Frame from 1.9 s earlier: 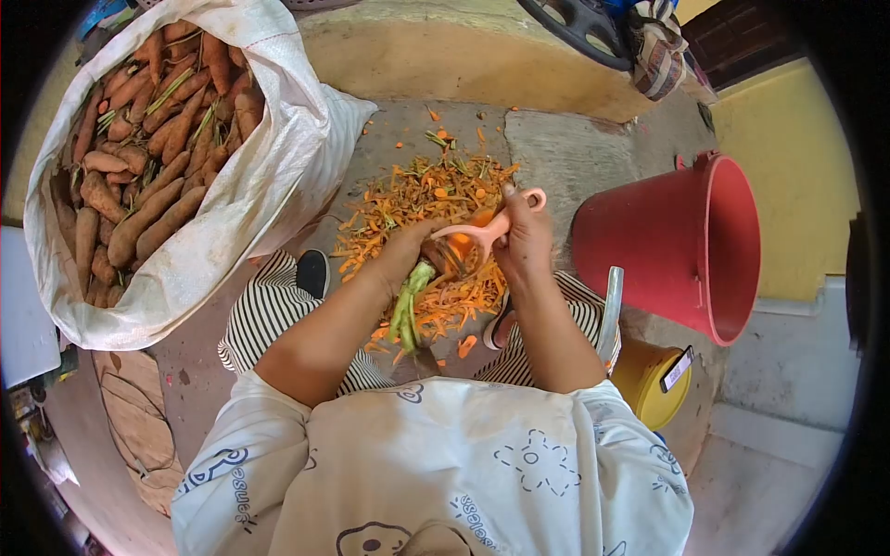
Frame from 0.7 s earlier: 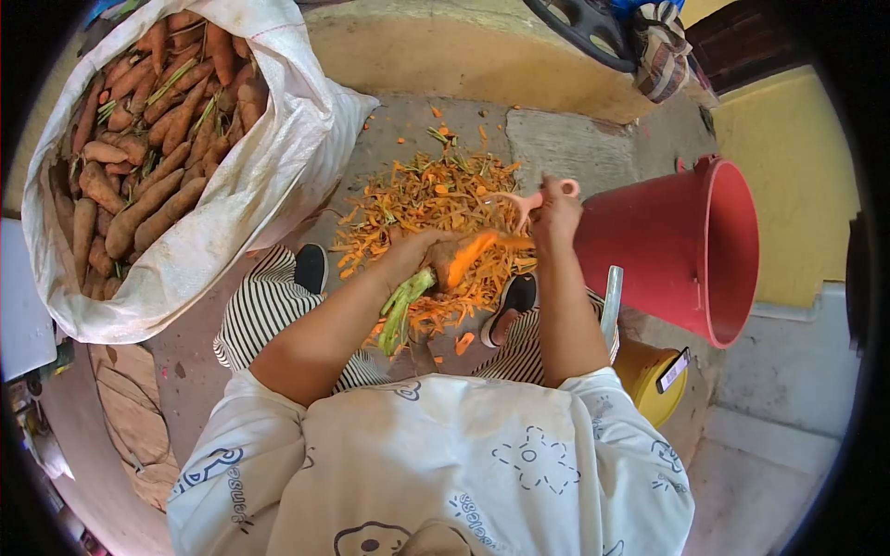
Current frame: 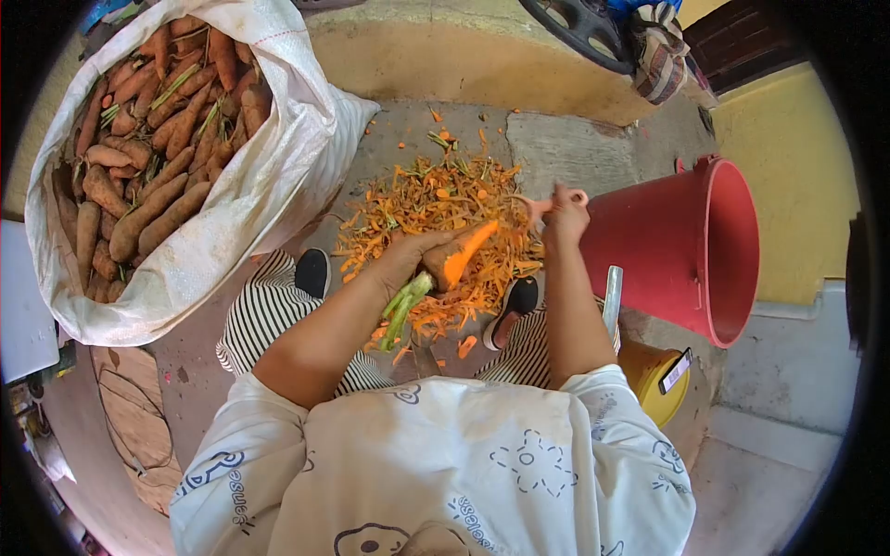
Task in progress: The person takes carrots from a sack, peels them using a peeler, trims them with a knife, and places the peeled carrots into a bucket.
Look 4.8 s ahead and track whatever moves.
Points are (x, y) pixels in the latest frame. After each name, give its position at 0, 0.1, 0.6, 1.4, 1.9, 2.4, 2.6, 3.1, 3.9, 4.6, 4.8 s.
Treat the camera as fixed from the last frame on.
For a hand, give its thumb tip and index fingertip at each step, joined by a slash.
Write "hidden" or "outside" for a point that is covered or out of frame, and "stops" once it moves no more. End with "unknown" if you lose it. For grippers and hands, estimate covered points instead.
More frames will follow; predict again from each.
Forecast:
large carrot with green stalk: (460, 253) (457, 245) (459, 253) (430, 200) (460, 231) (460, 248) (459, 246) (460, 245) (467, 245) (471, 247) (462, 237)
pink Y-shaped peeler: (540, 207) (553, 206) (542, 198) (565, 204) (484, 236) (523, 190) (498, 223) (491, 222) (489, 231) (550, 193) (538, 196)
left hand: (444, 225)/(466, 233) (442, 217)/(466, 225) (442, 226)/(457, 246) (417, 189)/(436, 196) (434, 202)/(467, 223) (436, 220)/(464, 238) (435, 204)/(463, 231) (464, 266)/(479, 236) (454, 285)/(472, 234) (452, 300)/(471, 238) (445, 293)/(454, 235)
right hand: (562, 182)/(563, 191) (571, 181)/(571, 191) (562, 175)/(562, 187) (594, 173)/(590, 188) (502, 180)/(508, 190) (538, 157)/(539, 168) (520, 170)/(520, 183) (507, 170)/(508, 183) (506, 175)/(507, 186) (581, 163)/(576, 177) (564, 169)/(560, 184)

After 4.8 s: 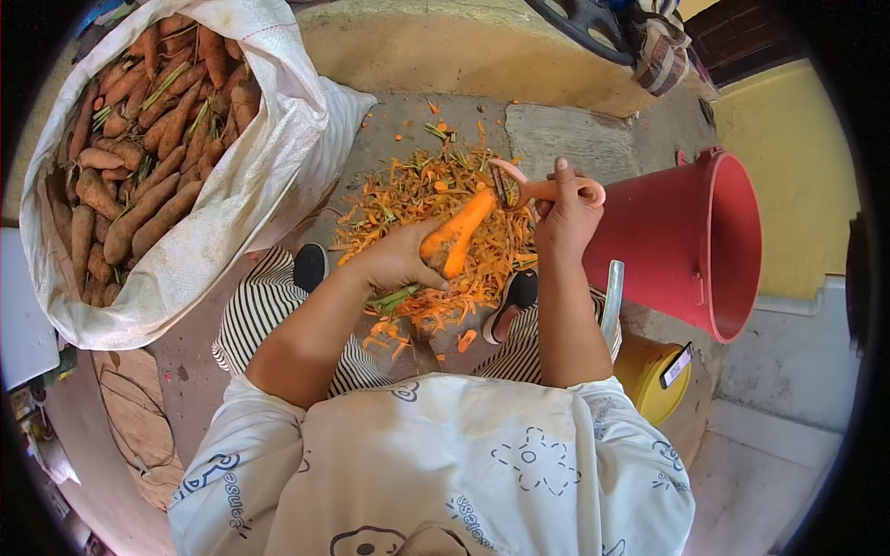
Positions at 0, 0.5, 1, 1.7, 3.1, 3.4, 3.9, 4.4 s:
large carrot with green stalk: (459, 232) (449, 239) (453, 247) (455, 250) (446, 228) (448, 218) (447, 209) (459, 228)
pink Y-shaped peeler: (537, 189) (518, 203) (523, 209) (537, 207) (512, 207) (486, 222) (543, 207) (539, 249)
left hand: (442, 290)/(451, 229) (437, 286)/(448, 239) (441, 293)/(448, 243) (436, 299)/(449, 242) (447, 269)/(443, 227) (449, 266)/(445, 230) (455, 262)/(438, 210) (459, 291)/(441, 230)
right hand: (564, 162)/(560, 177) (537, 167)/(545, 184) (539, 173)/(541, 190) (564, 166)/(561, 179) (531, 173)/(531, 186) (508, 180)/(511, 199) (591, 186)/(573, 194) (580, 228)/(572, 233)

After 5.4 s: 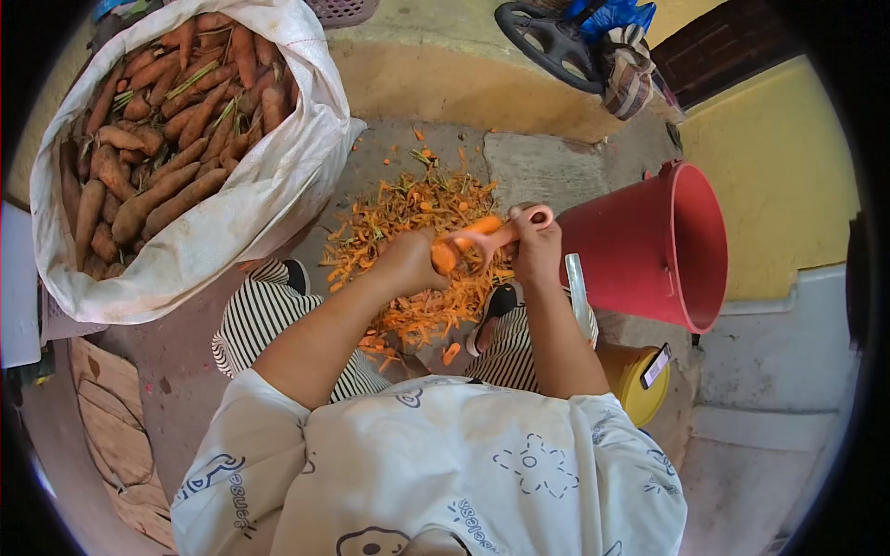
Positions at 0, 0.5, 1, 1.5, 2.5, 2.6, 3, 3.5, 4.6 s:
large carrot with green stalk: (462, 242) (464, 221) (466, 217) (470, 218) (457, 220) (446, 206) (456, 206) (451, 214) (443, 195)
pink Y-shaped peeler: (495, 239) (514, 249) hidden hidden hidden hidden (438, 266) (424, 276) (437, 260)
broad knife with black handle: (580, 297) (580, 297) (560, 297) (511, 210) (477, 186) (491, 189) (461, 177) (443, 188) (452, 179)
left hand: (438, 284)/(428, 250) (435, 233)/(464, 234) (461, 257)/(465, 226) (455, 251)/(457, 205) (448, 247)/(444, 209) (451, 227)/(437, 210) (472, 231)/(462, 213) (452, 250)/(443, 210) (447, 201)/(447, 205)
right hand: (525, 199)/(527, 209) (516, 255)/(523, 252) (557, 346)/(587, 326) (510, 221)/(510, 207) (487, 202)/(491, 206) (495, 192)/(492, 205) (470, 223)/(481, 206) (456, 237)/(483, 215) (461, 223)/(474, 203)

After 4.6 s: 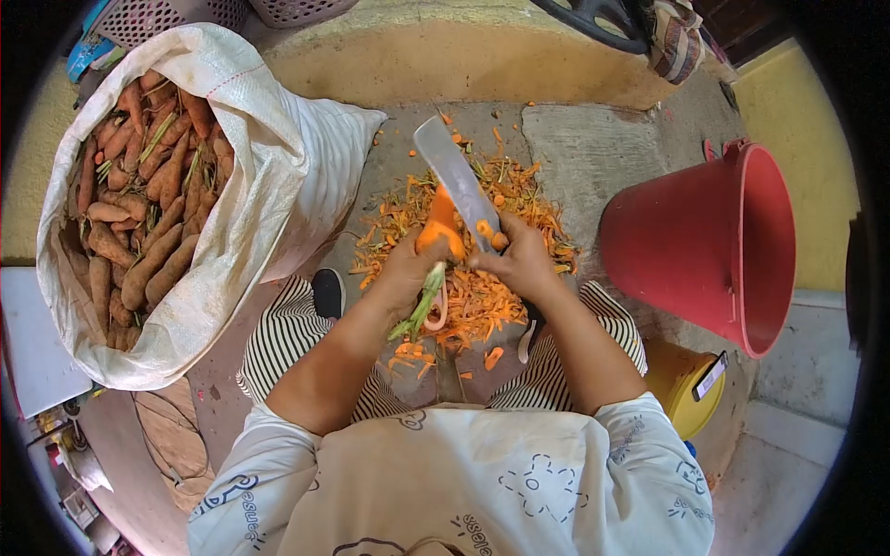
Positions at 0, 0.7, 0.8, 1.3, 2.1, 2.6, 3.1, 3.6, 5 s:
large carrot with green stalk: (441, 225) (430, 248) (434, 242) (445, 258) (445, 266) (450, 273) (453, 270) (448, 275) (445, 265)
broad knife with black handle: (462, 192) (430, 217) (445, 198) (461, 224) (451, 206) (438, 211) (443, 210) (435, 214) (433, 223)
left hand: (444, 236)/(449, 234) (416, 232)/(440, 253) (420, 229)/(445, 257) (453, 280)/(447, 232) (452, 282)/(450, 253) (468, 306)/(463, 280) (467, 302)/(460, 280) (458, 312)/(454, 284) (456, 289)/(439, 275)
right hand: (463, 262)/(485, 227) (443, 268)/(479, 250) (451, 252)/(478, 241) (477, 249)/(463, 256) (459, 282)/(483, 256) (461, 288)/(474, 264) (467, 283)/(475, 253) (464, 294)/(470, 260) (454, 279)/(463, 265)

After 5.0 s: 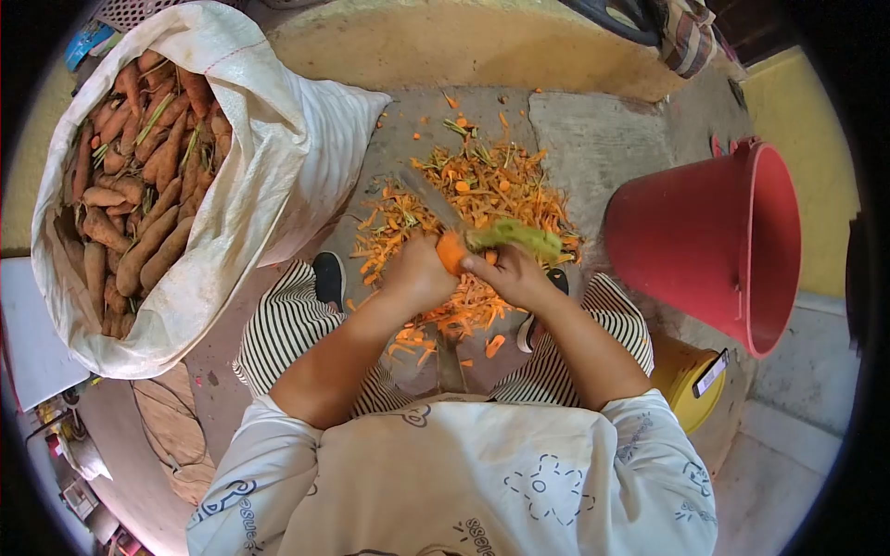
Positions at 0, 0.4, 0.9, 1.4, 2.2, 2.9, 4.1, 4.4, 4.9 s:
pink Y-shaped peeler: hidden hidden (411, 311) (406, 319) hidden hidden (459, 311) (446, 315) (410, 223)
broad knife with black handle: (439, 206) (439, 197) (466, 192) (449, 204) (501, 246) (466, 201) (451, 207) (463, 213) (488, 187)
left hand: (461, 275)/(444, 260) (446, 257)/(425, 237) (451, 268)/(449, 249) (448, 277)/(448, 260) (466, 264)/(463, 241) (481, 305)/(484, 278) (472, 299)/(480, 285) (476, 288)/(480, 280) (429, 236)/(440, 222)
right hand: (460, 264)/(469, 250) (454, 246)/(466, 251) (460, 258)/(499, 230) (457, 257)/(497, 242) (486, 207)/(484, 236) (474, 288)/(493, 232) (467, 267)/(499, 241) (478, 241)/(491, 246) (485, 241)/(512, 220)

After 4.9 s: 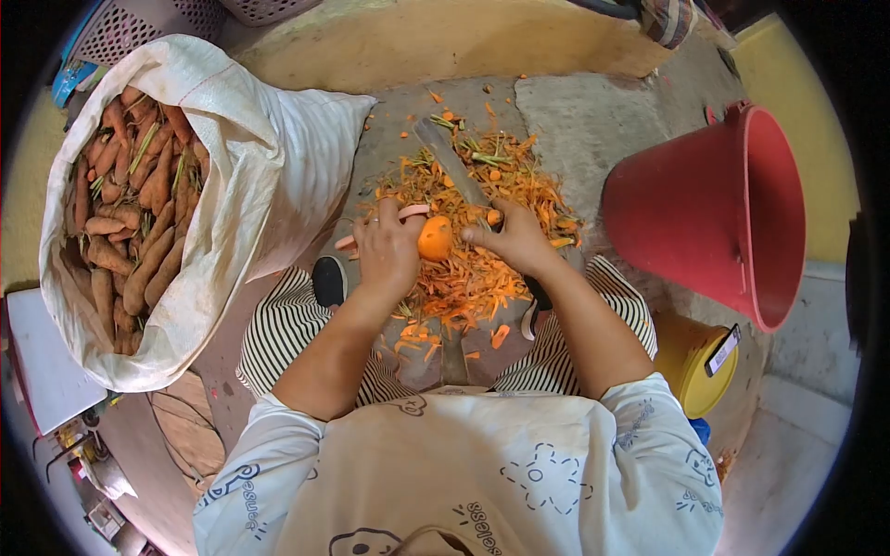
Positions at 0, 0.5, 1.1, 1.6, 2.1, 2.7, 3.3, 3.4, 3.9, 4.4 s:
large carrot with green stalk: (435, 238) (441, 243) (435, 245) (431, 235) (675, 173) (757, 264) (757, 264) hidden hidden hidden
pink Y-shaped peeler: (389, 221) (393, 226) (386, 233) (374, 235) (315, 251) (120, 185) (63, 216) (75, 244) (455, 261) (494, 218)
broad knife with black handle: (460, 178) (439, 186) (431, 200) (474, 226) (681, 272) (663, 330) (616, 328) (616, 343) (604, 365) hidden
brown unpeeled tapered carrot: hidden hidden hidden hidden hidden hidden (98, 196) (122, 253) (420, 239) (401, 234)
left hand: (409, 233)/(419, 218) (418, 236)/(429, 223) (416, 236)/(418, 230) (399, 239)/(405, 228) (386, 292)/(348, 251) (139, 191)/(135, 192) (109, 191)/(75, 181) (155, 271)/(126, 225) (402, 221)/(432, 219) (391, 204)/(419, 214)
right hand: (461, 233)/(492, 209) (444, 265)/(485, 220) (436, 242)/(471, 238) (455, 216)/(462, 234) (721, 223)/(692, 214) (633, 381)/(658, 370) (617, 368)/(645, 364) (612, 367)/(646, 356) (436, 298)/(440, 287) (509, 249)/(522, 209)

